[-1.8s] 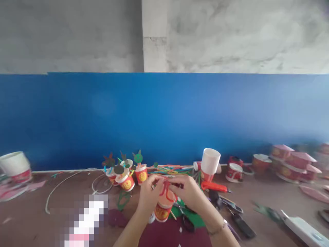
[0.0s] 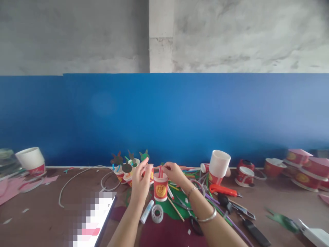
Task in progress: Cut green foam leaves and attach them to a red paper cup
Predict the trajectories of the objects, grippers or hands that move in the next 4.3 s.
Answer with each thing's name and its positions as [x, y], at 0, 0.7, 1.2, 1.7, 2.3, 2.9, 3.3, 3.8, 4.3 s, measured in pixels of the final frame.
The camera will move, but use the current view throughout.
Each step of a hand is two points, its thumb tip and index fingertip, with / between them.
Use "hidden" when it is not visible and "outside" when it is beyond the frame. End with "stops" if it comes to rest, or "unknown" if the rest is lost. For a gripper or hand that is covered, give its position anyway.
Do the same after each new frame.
red paper cup with handle: [160, 189] [150, 186] stops
green foam sheet: [176, 206] [176, 206] [176, 206] [176, 206] [180, 207] [181, 205] [188, 224] [175, 217] [176, 223]
thin wooden stick: [176, 209] [176, 209] [176, 209] [176, 209] [175, 198] [175, 195] [176, 192] [166, 188] [166, 188]
left hand: [150, 165]/[149, 159] [140, 165]/[139, 161] [164, 176]/[171, 175] [174, 216]/[176, 214] [174, 217]/[174, 220] [177, 219]/[177, 219] [180, 234]/[178, 233] [177, 246]/[177, 246] outside/[176, 245]
right hand: [163, 168]/[163, 173] [160, 168]/[159, 171] [181, 178]/[177, 178] [178, 210]/[174, 201] [183, 203]/[181, 202] [192, 207]/[185, 203] [192, 201]/[187, 200] [175, 218]/[173, 194] [174, 210]/[177, 189]

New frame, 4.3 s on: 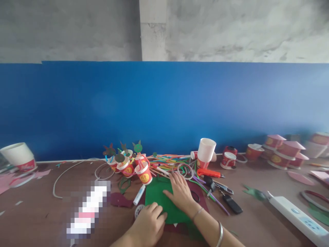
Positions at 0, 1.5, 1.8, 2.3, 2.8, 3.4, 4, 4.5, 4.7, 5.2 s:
small tape roll: [139, 212] [152, 203] stops
white marker with red end: [162, 171] [162, 171] hidden hidden hidden hidden [165, 179] [169, 167] [178, 163] [158, 184]
left hand: [162, 223]/[165, 219] [152, 209]/[149, 188] [151, 210]/[150, 188] [152, 214]/[152, 189] [153, 214]/[152, 189] [150, 189]/[155, 183] [156, 190]/[161, 189] [165, 173]/[168, 177] [162, 167]/[164, 172] [151, 216]/[158, 206]
right hand: [165, 192]/[168, 175] [159, 170]/[157, 168] [159, 169]/[157, 166] [158, 167]/[156, 170] [159, 166]/[158, 171] [157, 187]/[157, 192] [165, 176]/[167, 178] [168, 163]/[168, 172] [176, 160]/[178, 168] [161, 194]/[154, 189]

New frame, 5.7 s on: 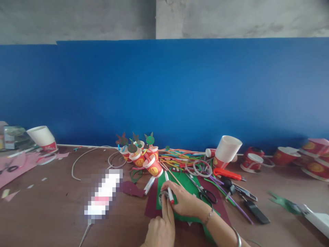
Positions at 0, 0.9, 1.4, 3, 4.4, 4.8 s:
white marker with red end: [169, 188] [169, 188] [169, 188] [151, 188] [167, 179] [177, 186]
left hand: [160, 221]/[169, 201] [160, 224]/[167, 207] [161, 221]/[165, 205] [167, 214]/[169, 203] [165, 211]/[167, 206] [165, 208]/[167, 203]
right hand: [173, 203]/[162, 191] [172, 205]/[162, 191] [170, 204]/[162, 191] [147, 186]/[151, 189] [165, 174]/[167, 182] [173, 183]/[173, 191]

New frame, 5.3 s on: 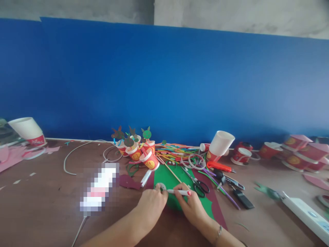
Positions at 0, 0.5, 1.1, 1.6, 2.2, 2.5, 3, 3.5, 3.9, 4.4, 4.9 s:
white marker with red end: [179, 193] [177, 208] [168, 184] [168, 183] [163, 222] [155, 215] [154, 212] [161, 215] [171, 215] [180, 207] [182, 201]
left hand: [158, 195]/[163, 194] [157, 193]/[159, 199] [158, 192]/[158, 193] [165, 189]/[156, 192] [165, 191]/[157, 193] stops
right hand: [176, 189]/[174, 195] [174, 207]/[171, 207] [162, 196]/[162, 182] [162, 196]/[163, 179] [160, 225]/[158, 227] [153, 216]/[152, 219] [153, 213]/[151, 217] [159, 216]/[158, 223] [166, 217]/[170, 227] [174, 207]/[178, 220] [177, 199]/[180, 212]

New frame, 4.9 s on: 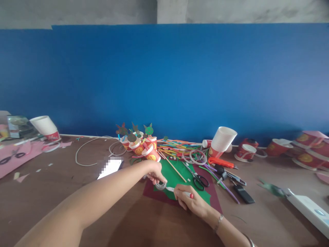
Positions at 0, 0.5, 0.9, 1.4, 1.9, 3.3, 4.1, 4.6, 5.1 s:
small tape roll: [160, 184] [161, 183] [167, 183] [171, 190] stops
white marker with red end: [180, 192] [181, 182] [183, 179] [185, 176] [176, 171] [179, 173] [180, 181] [178, 183] [176, 180]
left hand: [167, 184]/[158, 183] [167, 182]/[155, 180] [168, 193]/[167, 182] [169, 198]/[173, 188] [169, 198]/[173, 189] [171, 197]/[170, 182] [169, 195]/[168, 186] stops
right hand: [175, 189]/[178, 202] [187, 176]/[187, 185] [189, 174]/[189, 183] [191, 172]/[188, 178] [180, 164]/[176, 171] [178, 172]/[178, 172] [175, 177]/[179, 183] [174, 178]/[178, 185] [173, 178]/[177, 182]

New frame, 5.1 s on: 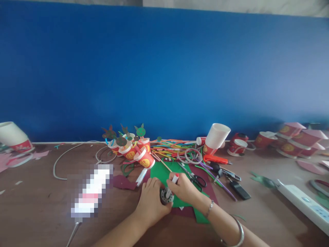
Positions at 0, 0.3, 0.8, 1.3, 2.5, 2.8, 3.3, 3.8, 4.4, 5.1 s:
small tape roll: [167, 196] [167, 196] [165, 195] [166, 195] [168, 196] [174, 198] stops
white marker with red end: [172, 185] [166, 183] [167, 193] [178, 197] [177, 177] [178, 177] [178, 178] [178, 178] [189, 189] [185, 190]
left hand: [167, 202]/[164, 192] [168, 201]/[164, 189] [165, 199]/[163, 191] [168, 201]/[164, 192] [169, 204]/[167, 192] [175, 207]/[175, 195] [176, 209]/[175, 195] stops
right hand: [169, 182]/[174, 187] [165, 183]/[172, 186] [165, 192]/[167, 196] [172, 194]/[173, 200] [182, 174]/[177, 176] [182, 174]/[178, 178] [182, 175]/[178, 178] [183, 174]/[179, 178] [182, 181]/[191, 193] [179, 184]/[187, 193]

